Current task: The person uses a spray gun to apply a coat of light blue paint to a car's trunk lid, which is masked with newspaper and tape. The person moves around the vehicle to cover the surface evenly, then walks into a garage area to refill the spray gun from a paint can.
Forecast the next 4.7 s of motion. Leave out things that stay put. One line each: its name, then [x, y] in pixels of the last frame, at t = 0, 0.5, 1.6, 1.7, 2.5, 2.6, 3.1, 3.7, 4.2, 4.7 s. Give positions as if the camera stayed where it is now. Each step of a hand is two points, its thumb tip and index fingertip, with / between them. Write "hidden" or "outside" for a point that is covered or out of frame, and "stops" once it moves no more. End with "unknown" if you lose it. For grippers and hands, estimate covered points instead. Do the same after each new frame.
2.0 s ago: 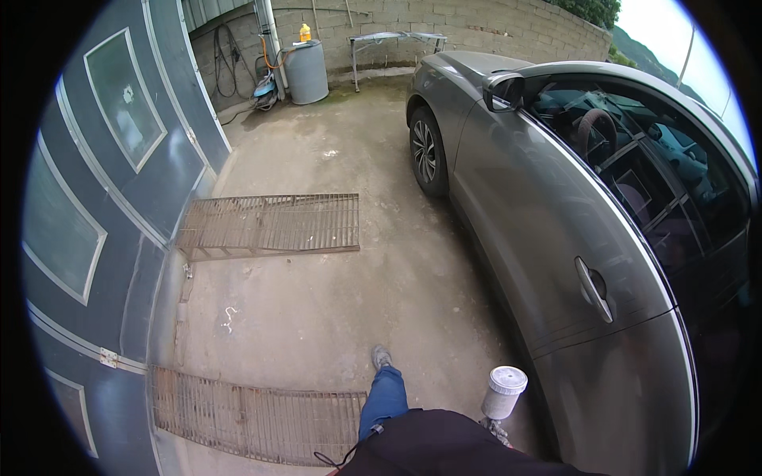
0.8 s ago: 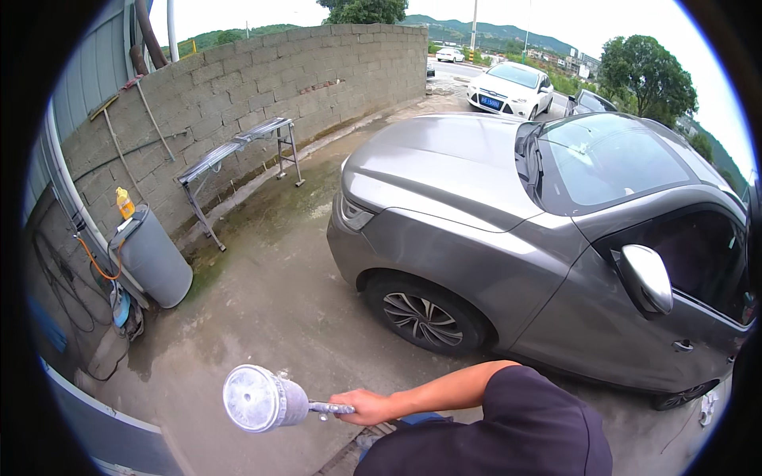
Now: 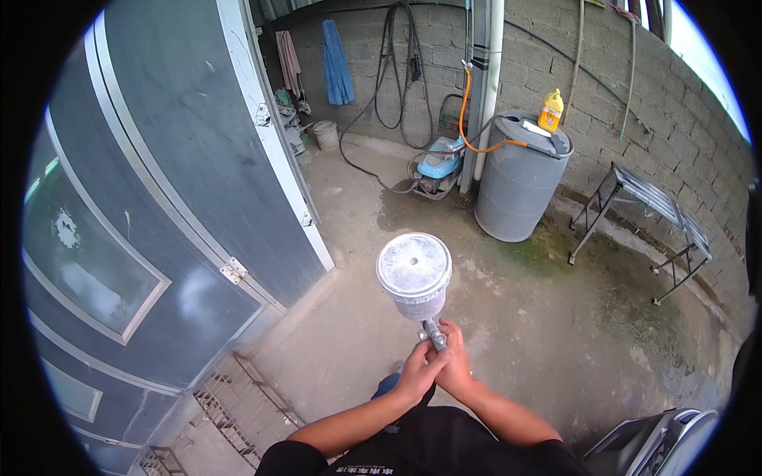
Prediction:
spray gun with white cup: [425, 311] [360, 157] [301, 139] [300, 137] [250, 159] [245, 165] [210, 187] [139, 231] [91, 288] [72, 350]
round white cup lid: [414, 263] [350, 137] [291, 135] [290, 134] [234, 160] [228, 168] [198, 192] [131, 235] [86, 291] [68, 345]
gray metal booth door: hidden [283, 92] [275, 62] [277, 60] [246, 98] [254, 126] [254, 126] hidden hidden hidden
left hand: [448, 351]/[446, 338] [375, 173]/[374, 173] [317, 138]/[314, 140] [315, 137]/[312, 139] [262, 152]/[261, 156] [256, 158]/[255, 162] [218, 176]/[218, 179] [148, 217]/[150, 222] [106, 286]/[110, 293] [82, 347]/[86, 354]
right hand: [428, 348]/[440, 325] [407, 165]/[408, 145] [316, 111]/[305, 109] [317, 109]/[307, 107] [311, 139]/[311, 140] [300, 162]/[300, 165] [235, 200]/[236, 205] [153, 218]/[153, 221] [79, 275]/[75, 283] [64, 340]/[59, 341]

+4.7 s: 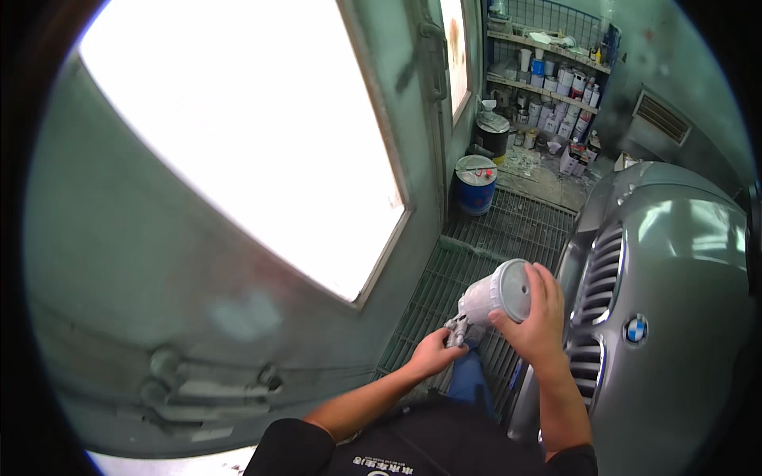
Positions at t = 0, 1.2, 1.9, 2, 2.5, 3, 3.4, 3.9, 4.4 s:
spray gun with white cup: [472, 312] [518, 135] [531, 123] [528, 123] [523, 135] [519, 123] [525, 102] [513, 83] [517, 96]
round white cup lid: [520, 289] [528, 126] [527, 113] [518, 112] [513, 124] [500, 112] [505, 93] [490, 74] [499, 90]
left hand: [465, 349]/[454, 340] [517, 140]/[515, 148] [540, 129]/[540, 138] [539, 128]/[540, 137] [534, 144]/[534, 149] [535, 131]/[538, 136] [542, 108]/[543, 115] [533, 90]/[532, 94] [530, 99]/[530, 101]
right hand: [492, 314]/[532, 265] [567, 135]/[568, 139] [572, 95]/[571, 100] [570, 93]/[569, 98] [562, 85]/[561, 90] [564, 80]/[563, 86] [576, 79]/[576, 86] [578, 77]/[575, 82] [569, 120]/[575, 125]

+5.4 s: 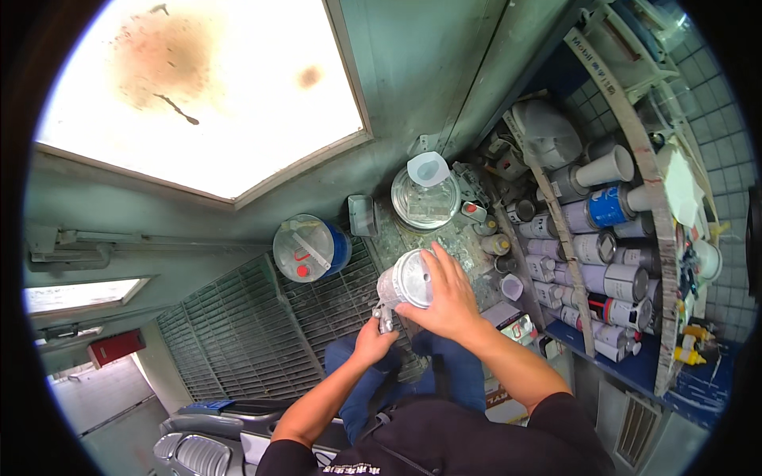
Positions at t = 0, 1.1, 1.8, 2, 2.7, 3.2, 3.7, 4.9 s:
spray gun with white cup: [391, 295] [347, 266] [349, 248] [348, 246] [334, 218] [344, 213] [346, 214] [354, 236]
round white cup lid: [418, 278] [400, 252] [385, 244] [384, 244] [375, 249] [379, 249] [410, 251] [439, 208]
left hand: [395, 332]/[386, 322] [347, 290]/[351, 294] [339, 261]/[342, 275] [338, 256]/[341, 272] [318, 241]/[314, 238] [324, 234]/[322, 227] [327, 232]/[324, 226] [349, 266]/[350, 269]
right hand: [402, 307]/[425, 252] [403, 248]/[399, 241] [387, 241]/[386, 238] [386, 240]/[384, 238] [377, 245]/[375, 243] [381, 244]/[376, 244] [426, 240]/[411, 239] [455, 154]/[457, 151]

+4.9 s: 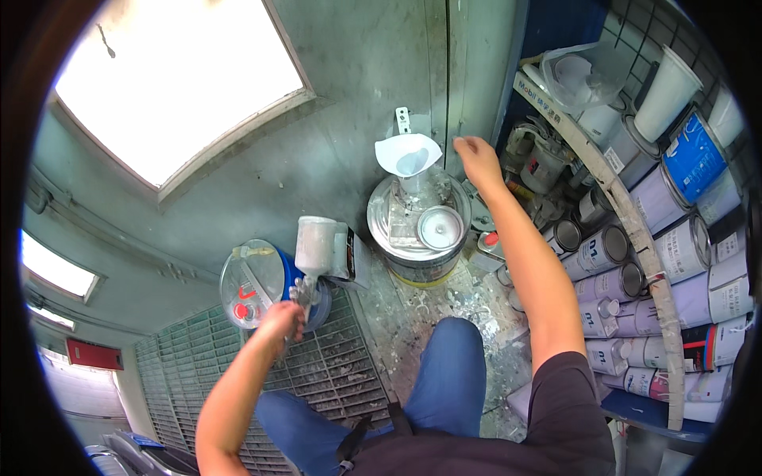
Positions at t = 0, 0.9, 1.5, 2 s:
spray gun with white cup: [312, 267] [316, 327] [351, 287] hidden
mixing cup with paper strainer and stir stick: [408, 159] [413, 140] [596, 385] hidden
left hand: [301, 310]/[302, 315] [313, 379]/[315, 382] [334, 339]/[331, 339] [359, 335]/[359, 331]
right hand: [457, 139]/[462, 143] [430, 125]/[433, 127] [602, 401]/[606, 391] unknown

